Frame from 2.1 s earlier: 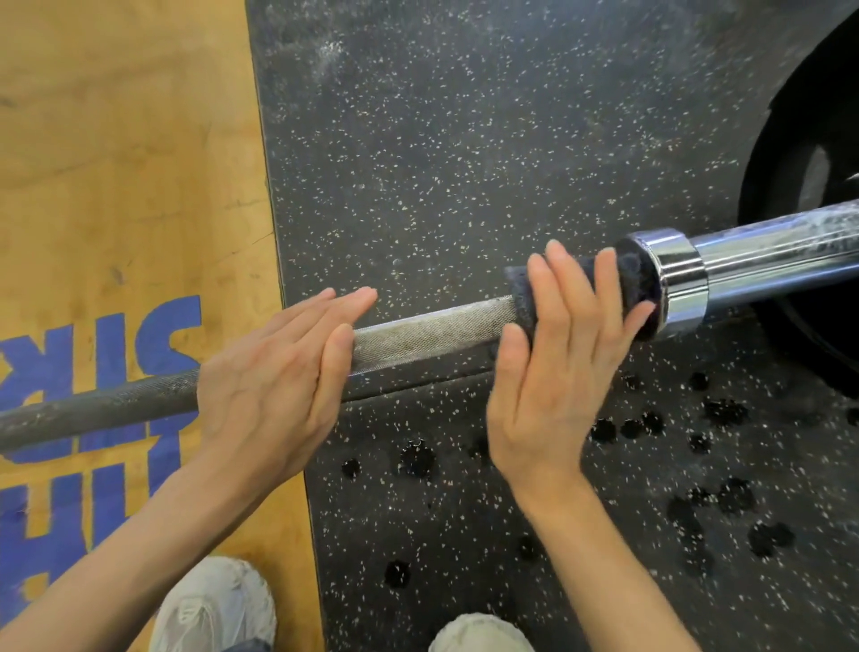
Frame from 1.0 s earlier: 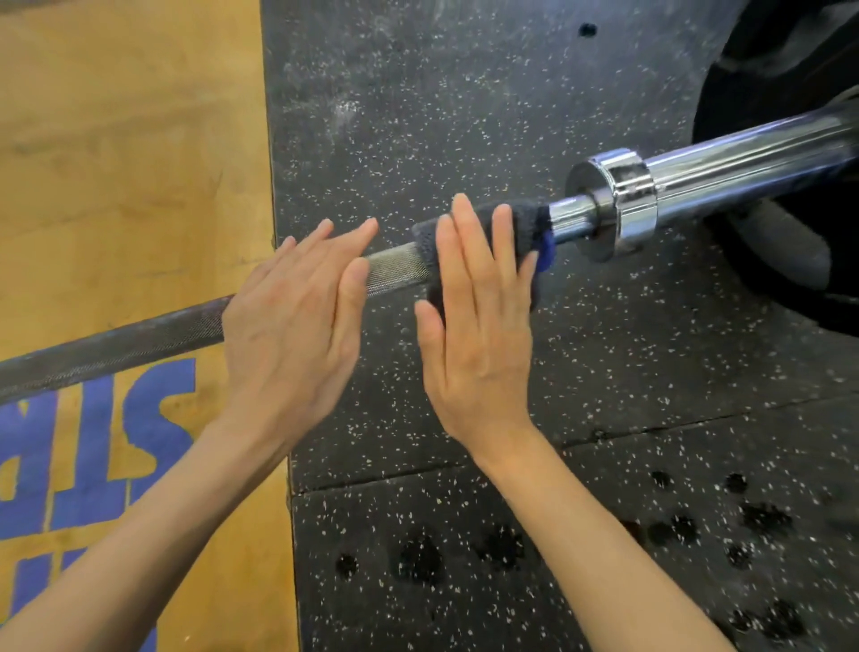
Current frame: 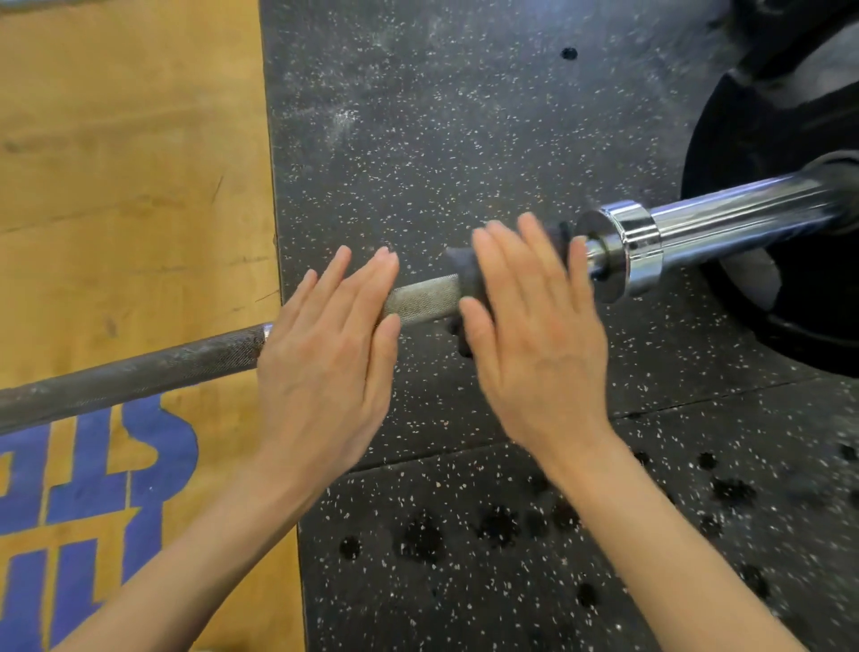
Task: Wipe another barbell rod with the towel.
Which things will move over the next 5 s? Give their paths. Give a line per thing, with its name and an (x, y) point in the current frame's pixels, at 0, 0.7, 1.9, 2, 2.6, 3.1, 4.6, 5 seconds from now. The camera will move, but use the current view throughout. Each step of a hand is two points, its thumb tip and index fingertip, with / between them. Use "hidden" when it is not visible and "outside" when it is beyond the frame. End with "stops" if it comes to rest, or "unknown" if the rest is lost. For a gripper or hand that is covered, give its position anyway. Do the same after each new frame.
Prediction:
dark grey towel: (510, 276) (559, 365) (632, 568) (656, 577) (643, 638) (650, 634) hidden (785, 558)
steel barbell with black weight plate: (550, 269) (618, 359) (726, 572) (740, 587) (749, 618) (742, 618) (755, 573) (761, 551)
left hand: (384, 307)/(383, 254) (413, 425)/(405, 342) (446, 540)/(437, 461) (450, 555)/(443, 471) (453, 584)/(451, 493) (540, 597)/(526, 495) (560, 558)/(522, 457) (613, 524)/(573, 442)
right hand: (477, 281)/(499, 230) (517, 337)/(539, 334) (567, 494)/(569, 526) (598, 593)/(586, 539) (560, 492)/(593, 583) (566, 492)/(587, 576) unknown

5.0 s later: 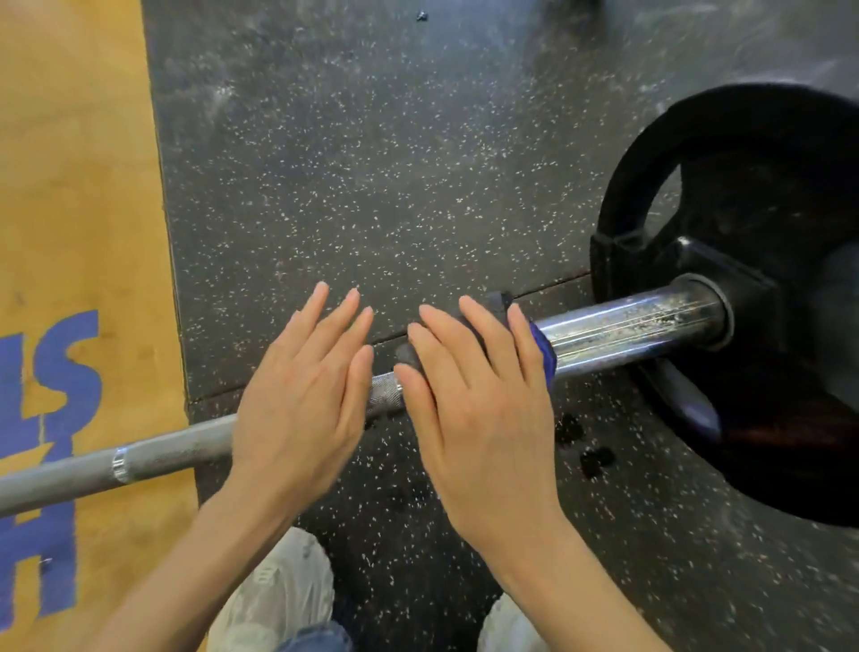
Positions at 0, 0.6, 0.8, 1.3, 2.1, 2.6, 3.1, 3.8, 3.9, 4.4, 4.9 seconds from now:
dark grey towel: (476, 343) (483, 353) (475, 343) (478, 370) (474, 365) (461, 328) (442, 275) (423, 205) (406, 197) (405, 175) (389, 136)
steel barbell with black weight plate: (497, 360) (493, 370) (490, 372) (498, 395) (480, 365) (478, 332) (461, 278) (430, 221) (428, 212) (406, 173) (389, 137)
left hand: (364, 344)/(363, 306) (371, 352)/(374, 328) (372, 356)/(374, 338) (379, 380)/(386, 362) (376, 341)/(387, 329) (382, 333)/(395, 305) (367, 272)/(378, 246) (347, 236)/(360, 203) (343, 222)/(358, 203) (322, 167)/(340, 164) (313, 129)/(339, 126)
right hand: (421, 356)/(426, 329) (435, 343)/(438, 343) (441, 369)/(440, 352) (441, 393)/(445, 385) (440, 393)/(433, 351) (425, 295)/(418, 303) (403, 229)/(404, 248) (398, 201)/(388, 188) (386, 169)/(378, 177) (383, 200)/(377, 161) (372, 160)/(361, 111)

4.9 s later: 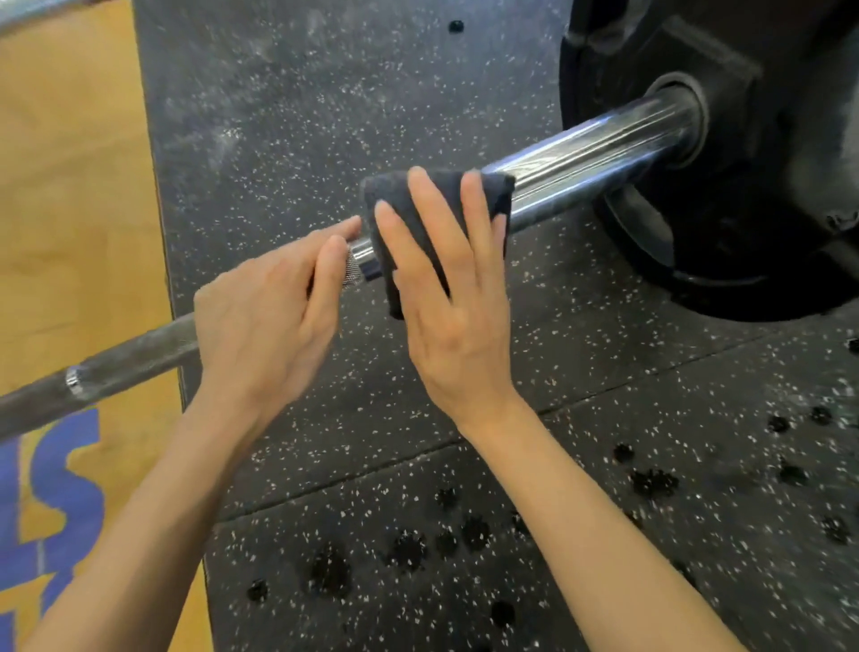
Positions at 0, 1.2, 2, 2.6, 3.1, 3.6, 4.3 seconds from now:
dark grey towel: (436, 226) (466, 331) (543, 508) (688, 481) (656, 501) (805, 469) (805, 464)
steel barbell with black weight plate: (436, 226) (489, 325) (581, 471) (614, 527) (611, 529) (614, 514) (614, 520)
left hand: (334, 232)/(367, 211) (369, 356)/(372, 296) (420, 534)/(423, 442) (502, 510)/(483, 408) (511, 494)/(500, 389) (542, 489)/(532, 413) (553, 499)/(534, 409)
right hand: (412, 254)/(399, 199) (426, 277)/(423, 302) (587, 460)/(541, 449) (680, 516)/(640, 429) (664, 510)/(618, 425) (840, 469)/(801, 383) outside/(830, 384)

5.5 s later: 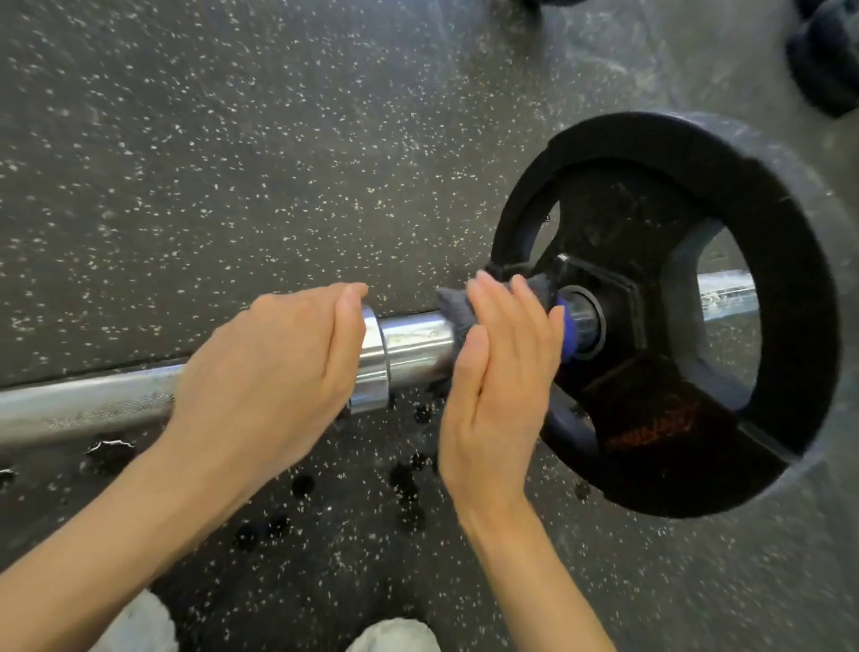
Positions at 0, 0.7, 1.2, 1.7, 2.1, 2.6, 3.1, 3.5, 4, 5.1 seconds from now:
dark grey towel: (503, 316) (530, 402) (483, 478) (561, 484) (549, 486) (487, 468) (515, 405) (522, 342) (478, 256) (470, 180)
steel barbell with black weight plate: (403, 352) (422, 426) (404, 516) (415, 523) (434, 528) (419, 509) (406, 438) (405, 366) (384, 283) (363, 188)
left hand: (345, 291)/(363, 299) (367, 396)/(374, 357) (404, 527)/(405, 441) (405, 574)/(402, 471) (424, 589)/(419, 489) (407, 532)/(396, 460) (393, 436)/(381, 377) (377, 375)/(388, 315) (355, 248)/(358, 205) (321, 108)/(340, 113)
right hand: (481, 325)/(474, 282) (550, 393)/(535, 344) (452, 499)/(431, 435) (576, 480)/(556, 424) (569, 469)/(543, 428) (459, 469)/(435, 429) (526, 397)/(504, 351) (538, 333)/(529, 286) (448, 266)/(443, 218) (450, 215)/(463, 152)

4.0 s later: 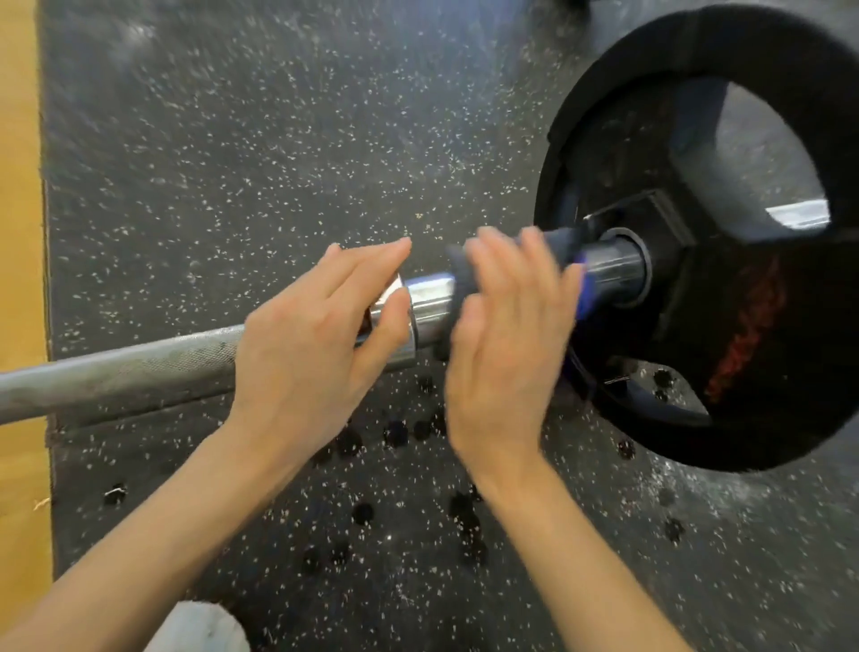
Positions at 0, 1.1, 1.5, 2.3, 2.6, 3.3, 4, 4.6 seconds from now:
dark grey towel: (521, 276) (510, 197) (429, 159) (459, 213) (468, 251) (505, 378) (545, 364) (587, 370)
steel barbell with black weight plate: (423, 312) (399, 214) (375, 170) (393, 230) (414, 269) (431, 410) (457, 396) (474, 399)
left hand: (391, 280)/(395, 236) (354, 149)/(375, 149) (319, 99)/(357, 125) (350, 192)/(368, 168) (366, 252)/(384, 206) (400, 398)/(413, 333) (423, 362)/(432, 312) (422, 367)/(434, 318)
right hand: (488, 289)/(482, 240) (491, 235)/(500, 169) (414, 172)/(402, 133) (434, 185)/(419, 213) (414, 192)/(418, 210) (484, 426)/(469, 387) (514, 383)/(502, 342) (577, 324)/(553, 338)

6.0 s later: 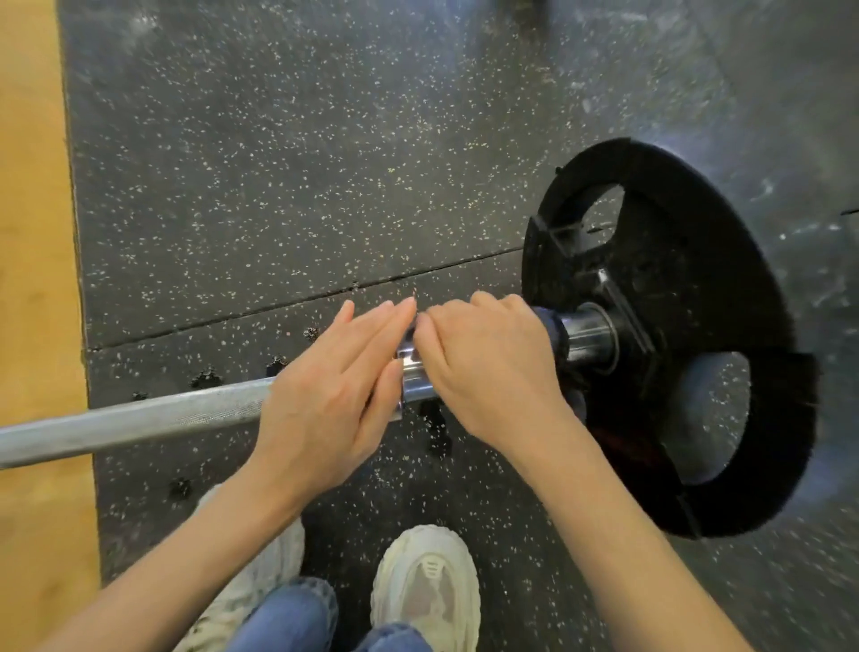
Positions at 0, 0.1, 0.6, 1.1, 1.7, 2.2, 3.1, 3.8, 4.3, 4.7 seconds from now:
dark grey towel: (510, 343) (497, 347) (501, 338) (481, 296) (467, 272) (562, 281) outside (715, 252) (689, 232) (709, 236)
steel barbell with black weight plate: (409, 374) (411, 382) (409, 364) (405, 328) (396, 310) (434, 292) stops
left hand: (392, 352)/(404, 301) (391, 358)/(406, 308) (388, 327)/(399, 286) (379, 281)/(393, 251) (425, 267)/(433, 221) (478, 252)/(487, 196) (690, 277)/(686, 182) (832, 153)/(742, 34) (828, 196)/(785, 68) unknown
right hand: (427, 310)/(429, 344) (436, 360)/(422, 339) (484, 363)/(494, 310) (457, 281)/(466, 257) (446, 314)/(448, 257) (569, 314)/(561, 265) outside (728, 248)/(720, 211) (660, 246)/(644, 207) (710, 228)/(692, 194)

